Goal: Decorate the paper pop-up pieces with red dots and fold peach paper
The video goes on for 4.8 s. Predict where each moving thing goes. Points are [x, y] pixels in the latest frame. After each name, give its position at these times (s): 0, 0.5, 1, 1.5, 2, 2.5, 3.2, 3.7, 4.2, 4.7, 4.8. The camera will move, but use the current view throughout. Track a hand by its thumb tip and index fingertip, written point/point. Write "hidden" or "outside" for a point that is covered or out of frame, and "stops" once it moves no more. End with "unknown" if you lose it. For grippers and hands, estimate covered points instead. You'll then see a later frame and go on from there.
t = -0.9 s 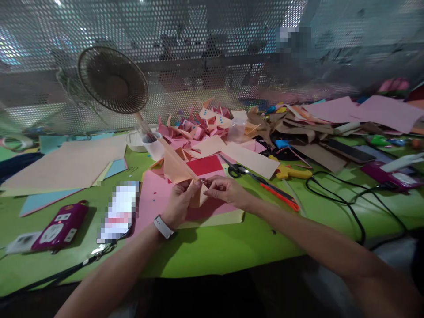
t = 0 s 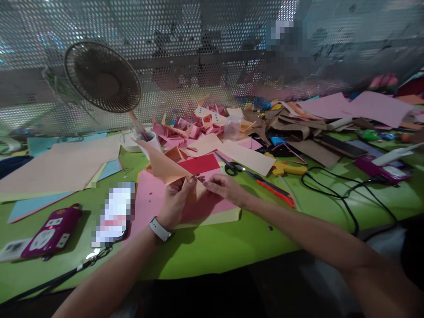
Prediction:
folded peach paper piece: [174, 170] [179, 172] [180, 173] [180, 174] [182, 173] [201, 182] [216, 163] [217, 163] [215, 165] [207, 173] [207, 173]
left hand: [196, 178]/[198, 179] [199, 181]/[201, 181] [198, 180]/[200, 182] [200, 182]/[201, 183] [197, 181]/[199, 184] [213, 201]/[207, 191] [204, 185]/[204, 185] [195, 178]/[194, 186] [199, 185]/[200, 186] [193, 173]/[198, 174] [196, 175]/[200, 174]
right hand: [202, 186]/[205, 190] [200, 192]/[202, 198] [199, 192]/[201, 198] [199, 194]/[202, 200] [200, 196]/[206, 204] [203, 193]/[209, 200] [210, 178]/[215, 185] [214, 174]/[217, 183] [219, 169]/[217, 177] [215, 172]/[209, 187] [217, 171]/[208, 188]

